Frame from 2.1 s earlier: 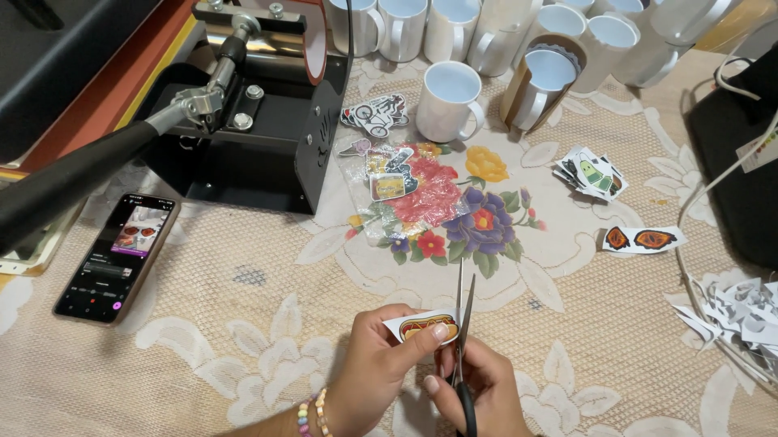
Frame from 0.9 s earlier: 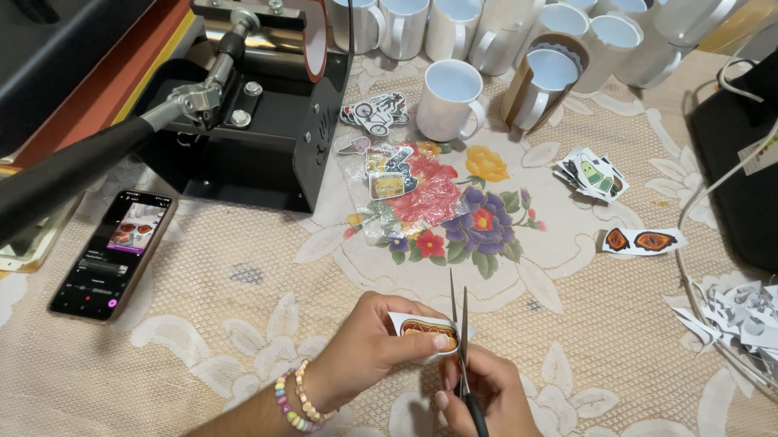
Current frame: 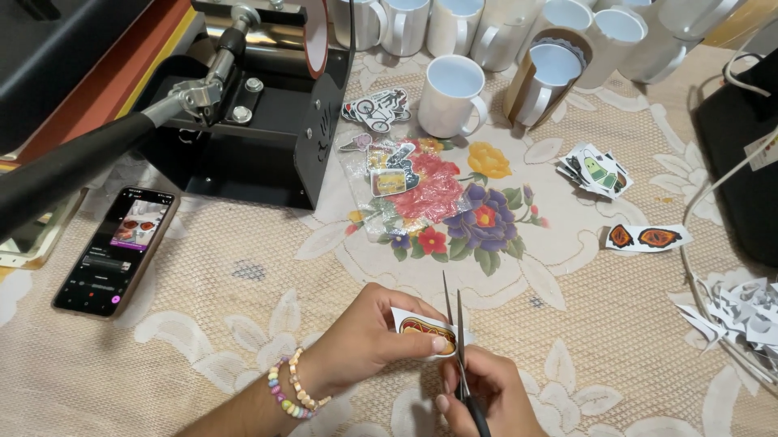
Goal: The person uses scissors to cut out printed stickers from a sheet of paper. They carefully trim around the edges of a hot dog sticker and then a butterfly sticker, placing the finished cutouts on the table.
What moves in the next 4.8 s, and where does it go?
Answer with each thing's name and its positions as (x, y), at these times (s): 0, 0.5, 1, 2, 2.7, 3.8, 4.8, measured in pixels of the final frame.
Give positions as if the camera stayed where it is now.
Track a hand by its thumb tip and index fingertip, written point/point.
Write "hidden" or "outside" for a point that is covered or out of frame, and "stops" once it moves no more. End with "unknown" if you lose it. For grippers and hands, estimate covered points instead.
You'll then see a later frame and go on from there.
left hand: (448, 347)/(453, 337) (451, 348)/(454, 337) (455, 353)/(457, 345) (436, 356)/(441, 351) (449, 331)/(449, 344) (443, 338)/(426, 351) (437, 344)/(429, 350)
right hand: (436, 396)/(456, 393) (435, 392)/(454, 390) (434, 389)/(454, 388) (436, 399)/(442, 400) (436, 385)/(450, 388) (433, 391)/(448, 397) (428, 396)/(439, 397)

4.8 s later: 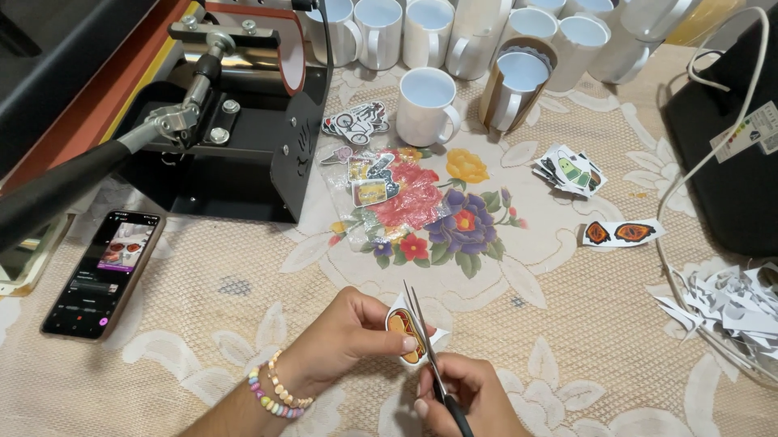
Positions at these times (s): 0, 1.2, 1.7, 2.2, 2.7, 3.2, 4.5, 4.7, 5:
hot dog sticker: (406, 335) (405, 341) (406, 345) (409, 349) (410, 350) (415, 344) (423, 344) stops
left hand: (417, 347)/(410, 354) (411, 354)/(413, 353) (413, 356)/(414, 356) (417, 361)/(420, 363) (419, 362)/(423, 360) (426, 355)/(425, 358) (427, 333)/(426, 350) stops
right hand: (415, 401)/(426, 401) (412, 408)/(425, 407) (414, 406)/(425, 406) (414, 404)/(426, 403) (420, 399)/(427, 402) (419, 394)/(430, 397) (428, 386)/(421, 377) (427, 386)/(424, 381) (425, 387)/(427, 382)

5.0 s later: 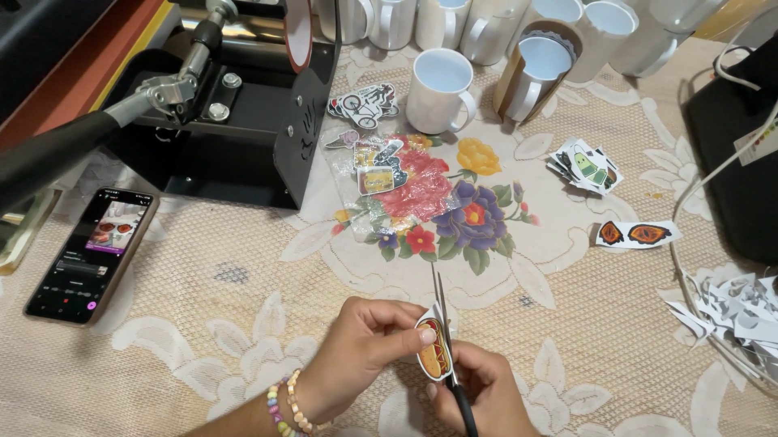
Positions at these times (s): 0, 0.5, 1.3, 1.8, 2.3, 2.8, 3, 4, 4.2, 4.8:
black-handled scissors: (451, 361) (449, 360) (441, 367) (436, 368) (463, 349) stops
hot dog sticker: (433, 347) (430, 351) (408, 359) (400, 359) (433, 332) stops
left hand: (437, 335)/(430, 351) (433, 340)/(426, 349) (421, 351)/(410, 352) (413, 349)/(407, 349) (307, 360)/(308, 314) (125, 357)/(84, 314) (125, 357)/(74, 312) (118, 355)/(62, 316) (122, 356)/(78, 320) (118, 353)/(46, 316)
right hand: (428, 384)/(430, 378) (429, 385)/(432, 384) (424, 396)/(433, 398) (422, 400)/(429, 402) (439, 380)/(445, 380) stops

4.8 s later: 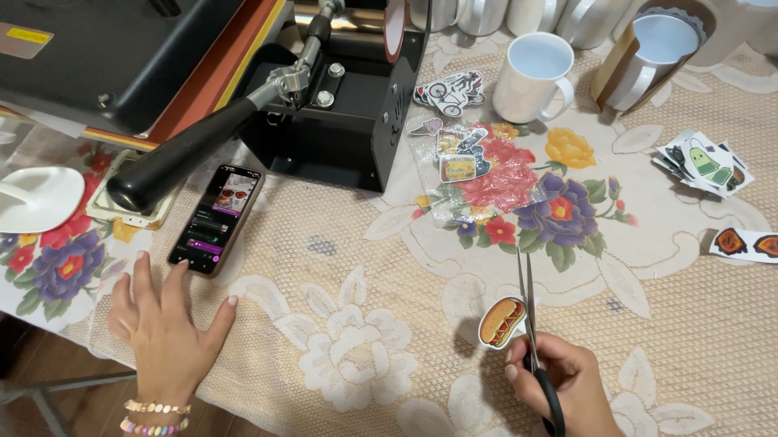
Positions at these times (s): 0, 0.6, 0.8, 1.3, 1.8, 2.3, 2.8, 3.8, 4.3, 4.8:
hot dog sticker: (502, 322) (502, 321) (502, 321) (504, 319) (502, 318) (523, 326) (527, 334) (514, 327) (509, 321) (505, 317)
left hand: (232, 303)/(183, 265) (221, 293)/(180, 264) (221, 291)/(165, 254) (240, 264)/(201, 212) (385, 323)/(381, 234) (531, 319)/(536, 308) (539, 324)/(540, 342) (529, 325)/(532, 321) (529, 323)/(531, 314) (526, 320)/(525, 314)
right hand: (507, 368)/(512, 368) (507, 368)/(512, 368) (507, 368)/(512, 368) (509, 365)/(514, 366) (506, 363)/(512, 365) (510, 366)/(518, 370) (512, 370)/(528, 374) (509, 369)/(519, 376) (507, 372)/(515, 376) (504, 374)/(513, 378)

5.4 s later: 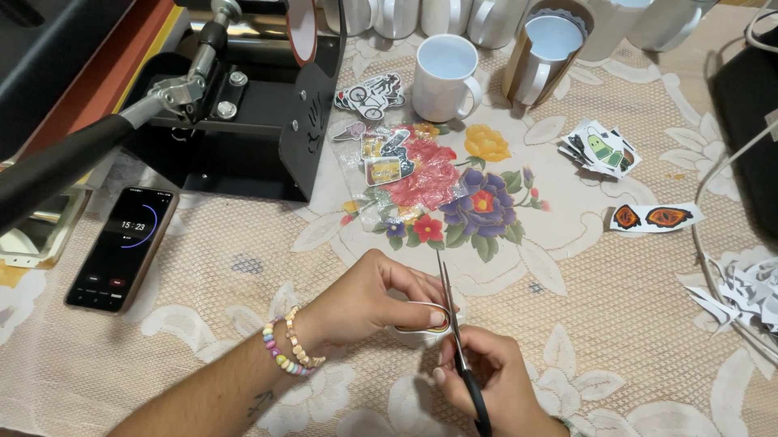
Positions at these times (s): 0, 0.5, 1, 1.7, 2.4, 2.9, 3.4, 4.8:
black-handled scissors: (457, 342) (461, 337) (492, 307) (506, 325) (465, 360) (465, 359) (465, 357) (471, 362)
hot dog sticker: (423, 317) (421, 309) (425, 292) (444, 323) (430, 330) stops
white paper trimming: hidden hidden (452, 325) (465, 317) (480, 308) stops
left hand: (444, 323)/(439, 325) (441, 316)/(441, 313) (444, 298)/(447, 295) (465, 325)/(473, 314) (450, 328)/(461, 335) (449, 324)/(463, 323) (450, 324)/(461, 325) (450, 330)/(452, 344)
right hand: (434, 369)/(443, 369) (437, 362)/(447, 365) (457, 340)/(463, 312) (461, 342)/(480, 344) (429, 382)/(454, 384) (429, 377)/(453, 381) (429, 377)/(456, 383) (436, 380)/(464, 383)

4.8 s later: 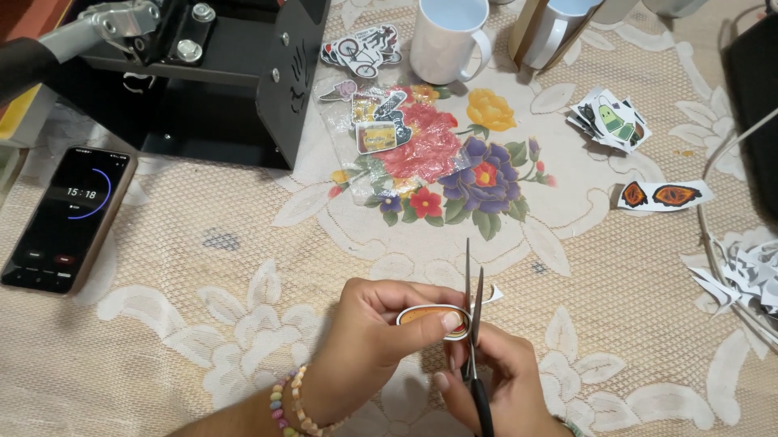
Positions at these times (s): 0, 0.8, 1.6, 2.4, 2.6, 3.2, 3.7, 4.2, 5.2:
black-handled scissors: (472, 352) (470, 353) (466, 355) (494, 321) (549, 292) (507, 318) (572, 383) stops
hot dog sticker: (433, 320) (430, 322) (427, 324) (426, 295) (417, 280) (429, 261) (444, 260) (436, 210) (426, 167)
left hand: (452, 319)/(455, 336) (450, 322)/(458, 319) (451, 328)/(455, 326) (445, 300)/(453, 292) (434, 280)/(442, 275) (420, 268)/(432, 228) (415, 238)/(423, 221) (401, 197)/(406, 180) (391, 187)/(398, 186)
right hand: (433, 372)/(463, 374) (444, 370)/(464, 378) (441, 376)/(465, 382) (459, 344)/(474, 337) (519, 334)/(534, 280) (515, 310)/(501, 296) (464, 275)/(454, 261) (453, 239)/(444, 224) (417, 197)/(414, 189)

